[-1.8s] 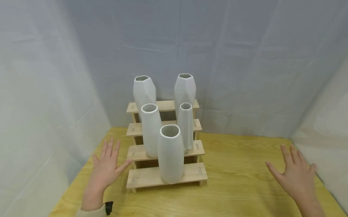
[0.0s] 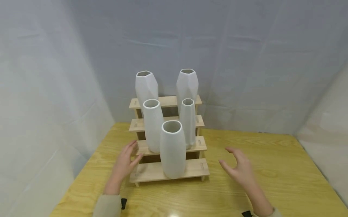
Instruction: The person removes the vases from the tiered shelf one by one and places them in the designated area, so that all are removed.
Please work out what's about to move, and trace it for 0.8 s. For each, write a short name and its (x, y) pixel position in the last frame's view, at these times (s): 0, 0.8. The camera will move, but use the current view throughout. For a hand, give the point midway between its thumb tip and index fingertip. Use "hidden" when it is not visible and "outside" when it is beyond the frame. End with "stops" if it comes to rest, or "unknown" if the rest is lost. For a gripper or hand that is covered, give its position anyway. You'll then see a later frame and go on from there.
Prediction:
right hand: (217, 153) (191, 153)

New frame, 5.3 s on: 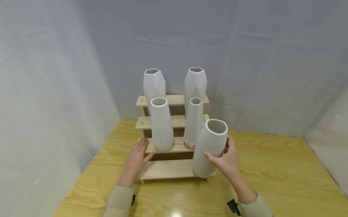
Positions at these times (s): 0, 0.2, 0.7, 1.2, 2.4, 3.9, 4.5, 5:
wide white rounded vase: (210, 149) (217, 147) (231, 146) (243, 147) (269, 147) (289, 141) stops
right hand: (207, 142) (214, 141) (228, 141) (240, 141) (267, 140) (287, 133) stops

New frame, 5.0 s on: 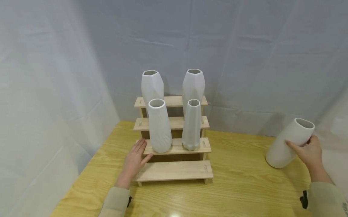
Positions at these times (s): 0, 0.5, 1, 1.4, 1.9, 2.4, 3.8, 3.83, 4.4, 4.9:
right hand: (287, 137) (289, 136) (292, 135) (296, 138) (287, 138) (269, 136) (214, 132) (213, 132) (200, 130) (191, 127)

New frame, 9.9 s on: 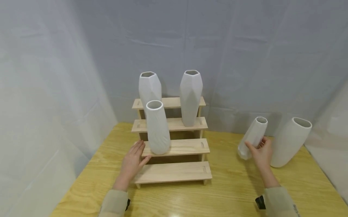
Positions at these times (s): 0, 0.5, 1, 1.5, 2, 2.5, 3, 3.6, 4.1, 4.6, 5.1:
slim white faceted vase: (253, 138) (257, 140) (260, 142) (261, 143) stops
right hand: (246, 139) (251, 140) (254, 141) (255, 143) (255, 143) (255, 144) (256, 144) (256, 145) stops

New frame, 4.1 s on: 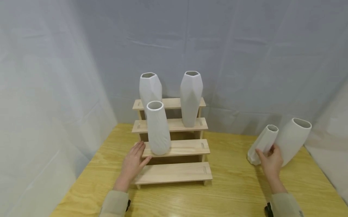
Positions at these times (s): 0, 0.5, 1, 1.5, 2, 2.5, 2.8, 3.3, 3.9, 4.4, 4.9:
right hand: (256, 145) (259, 146) (257, 147) (244, 147) (226, 144) (210, 142) (202, 141) (189, 141) (179, 140) (169, 138) (163, 134)

